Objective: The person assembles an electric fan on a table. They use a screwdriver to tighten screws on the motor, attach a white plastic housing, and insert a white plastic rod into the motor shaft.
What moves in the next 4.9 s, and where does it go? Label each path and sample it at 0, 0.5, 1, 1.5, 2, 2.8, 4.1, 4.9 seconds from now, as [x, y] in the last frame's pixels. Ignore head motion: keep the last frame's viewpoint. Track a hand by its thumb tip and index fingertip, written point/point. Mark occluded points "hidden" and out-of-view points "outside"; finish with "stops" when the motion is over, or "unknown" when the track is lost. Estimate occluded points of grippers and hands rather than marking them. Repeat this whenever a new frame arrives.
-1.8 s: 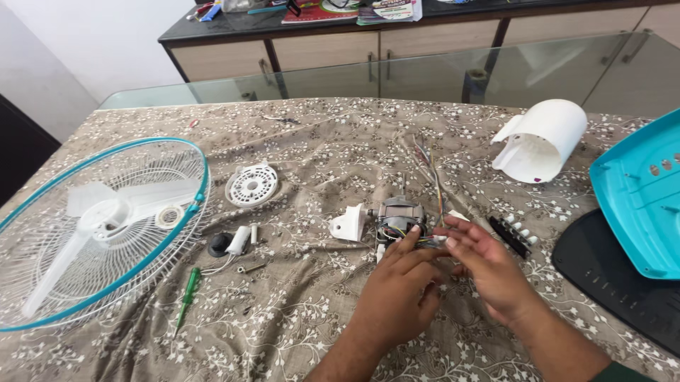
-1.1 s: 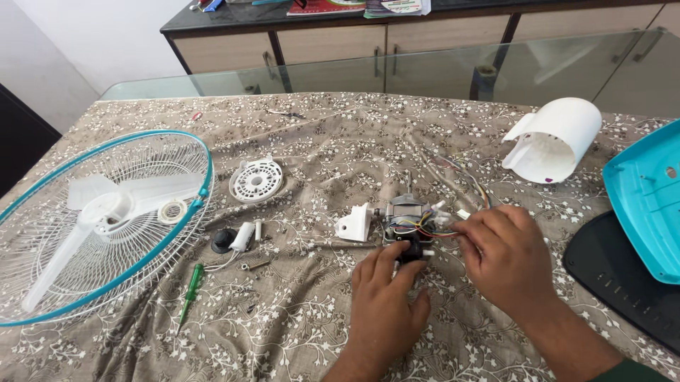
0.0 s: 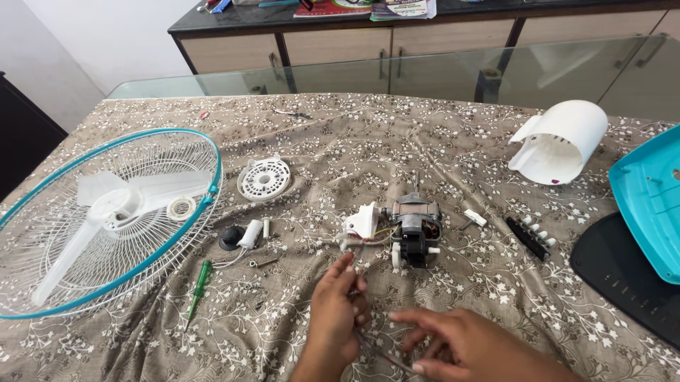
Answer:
metal fan motor with wires and white bracket: [414, 223] [414, 223] [413, 219] [419, 219] [388, 216] [415, 251] [458, 295] [452, 286]
left hand: [351, 271]/[355, 256] [391, 265]/[390, 262] [393, 235]/[434, 255] [415, 236]/[431, 245] [393, 238]/[390, 237] [396, 264]/[395, 258] [436, 282]/[429, 284] [422, 267]/[419, 288]
right hand: [421, 370]/[392, 318] [462, 248]/[458, 238] [468, 249]/[462, 240] [472, 245]/[466, 236] [469, 243]/[464, 235] [508, 229]/[488, 214] [493, 244]/[468, 233] [535, 224]/[475, 221]

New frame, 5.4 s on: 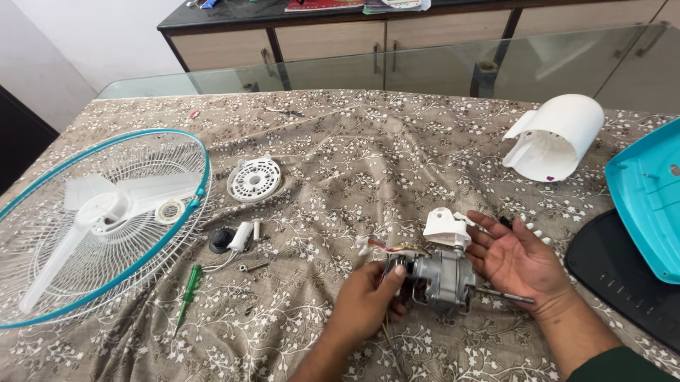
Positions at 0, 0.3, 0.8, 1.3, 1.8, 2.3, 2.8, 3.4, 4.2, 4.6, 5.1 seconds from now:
metal fan motor with wires and white bracket: [439, 280] [437, 278] [437, 278] [437, 278] [437, 278] [439, 280] [442, 285] [374, 222] stops
black switch block with white push buttons: [517, 225] [517, 225] [517, 225] [517, 225] [517, 225] [517, 225] [517, 225] [517, 225] [517, 225] [518, 228] [534, 234]
left hand: [400, 268]/[405, 279] [368, 251]/[374, 259] [364, 224]/[359, 211] [318, 208]/[313, 205] [340, 236]/[329, 232] [412, 266]/[407, 289] [424, 269]/[412, 271] [348, 204]/[351, 212] [349, 198]/[348, 222] [340, 226]/[313, 215] [474, 287]/[465, 269]
right hand: [517, 215]/[467, 216] [516, 217]/[468, 216] [512, 218]/[467, 216] [510, 216]/[464, 214] [509, 213]/[465, 214] [514, 215]/[467, 212] [521, 216]/[466, 211] [505, 217]/[459, 211] [444, 273]/[440, 260] [514, 242]/[529, 228] [526, 250]/[554, 230]

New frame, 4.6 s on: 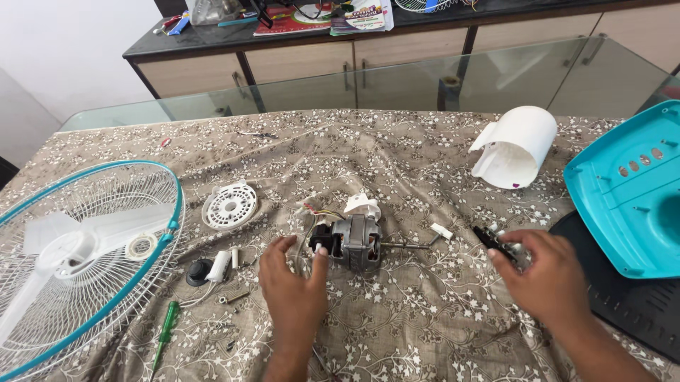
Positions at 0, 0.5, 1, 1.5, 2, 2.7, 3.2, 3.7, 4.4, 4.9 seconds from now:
black switch block with white push buttons: [495, 243] [511, 246] [485, 276] [473, 282] [473, 284] [432, 308] [410, 311] [401, 311] [399, 320] [398, 323]
left hand: [322, 254]/[295, 245] [459, 306]/[449, 288] [466, 309]/[437, 258] [462, 306]/[448, 265] [461, 311]/[454, 272] [420, 333]/[416, 290] [395, 336]/[393, 304] [392, 332]/[396, 298] [397, 326]/[390, 300] [397, 335]/[386, 298]
right hand: [493, 255]/[506, 240] [506, 261]/[530, 239] [502, 299]/[500, 265] [491, 304]/[485, 271] [484, 312]/[481, 270] [454, 334]/[449, 286] [447, 314]/[432, 293] [446, 307]/[418, 288] [412, 326]/[409, 298] [419, 342]/[410, 302]

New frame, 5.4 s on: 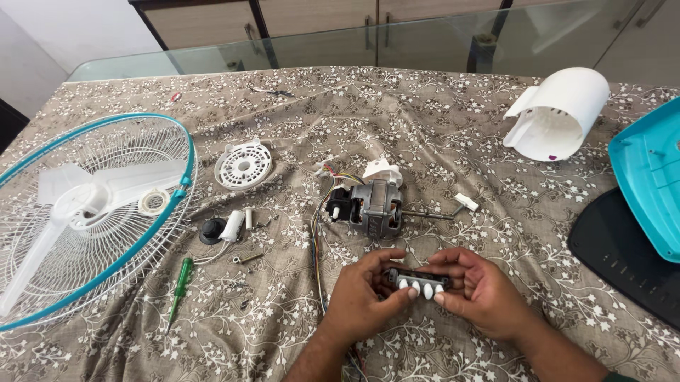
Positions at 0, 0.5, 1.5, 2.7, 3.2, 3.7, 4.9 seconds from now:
black switch block with white push buttons: [420, 283] [453, 269] [607, 235] [601, 242] stops
left hand: [412, 293]/[402, 256] [446, 280]/[437, 250] [531, 266]/[516, 219] [327, 273]/[335, 260] [315, 291]/[320, 283] [368, 257]/[367, 250] [420, 256]/[408, 249]
right hand: [438, 298]/[432, 264] [467, 296]/[461, 262] [603, 247]/[627, 236] [436, 264]/[442, 243] [422, 289]/[423, 263] [429, 291]/[418, 263] [532, 244]/[526, 249]

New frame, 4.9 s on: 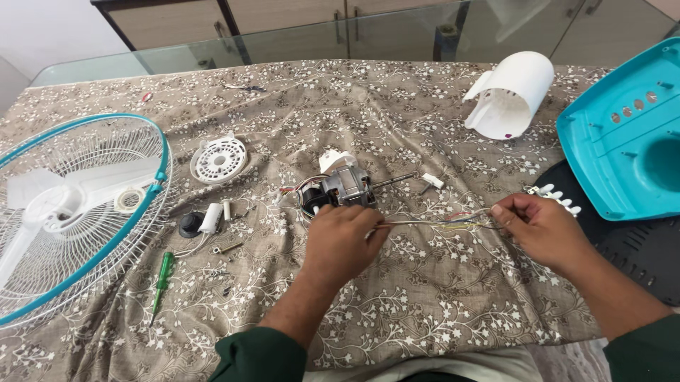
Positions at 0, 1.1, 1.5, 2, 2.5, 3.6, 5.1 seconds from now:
metal fan motor with wires and white bracket: [343, 190] [341, 195] [340, 192] [344, 188] [350, 191] [343, 185] [329, 182]
white plastic motor housing: [510, 95] [510, 95] [510, 95] [510, 95] [510, 95] [510, 95] [422, 180]
left hand: [390, 226]/[379, 222] [292, 230]/[300, 220] [314, 217]/[311, 170] [340, 219]/[315, 185] [375, 226]/[323, 195] [321, 218]/[320, 165] [320, 250]/[297, 198]
right hand: [494, 212]/[490, 217] [424, 238]/[429, 229] [425, 238]/[431, 226] [420, 240]/[429, 227] [419, 241]/[427, 225] [461, 190]/[472, 177] [452, 233]/[445, 177]

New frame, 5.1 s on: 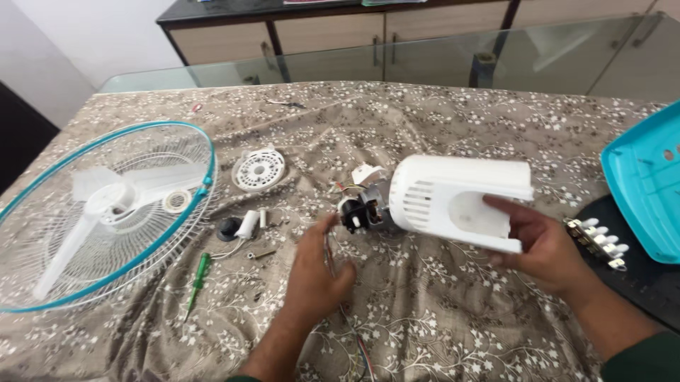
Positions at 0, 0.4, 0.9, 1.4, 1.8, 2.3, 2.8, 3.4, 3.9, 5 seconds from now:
white plastic motor housing: [459, 202] [432, 248] [449, 253] [466, 230] [466, 230] [473, 225] [490, 221] [478, 210] [480, 186] [471, 189]
left hand: [353, 263]/[334, 211] [405, 281]/[354, 206] [418, 299]/[385, 216] [311, 305]/[344, 286] [323, 268]/[330, 262] [329, 209]/[336, 207] [352, 238]/[354, 243] [415, 308]/[416, 317] [375, 287]/[378, 291] [214, 247]/[181, 272]
right hand: [488, 258]/[483, 201] [493, 280]/[464, 241] [471, 283]/[472, 237] [487, 242]/[475, 233] [487, 245]/[479, 235] [495, 239]/[480, 232] [520, 232]/[490, 226] [499, 238]/[493, 210] [489, 230]/[504, 197] [480, 233]/[503, 195]

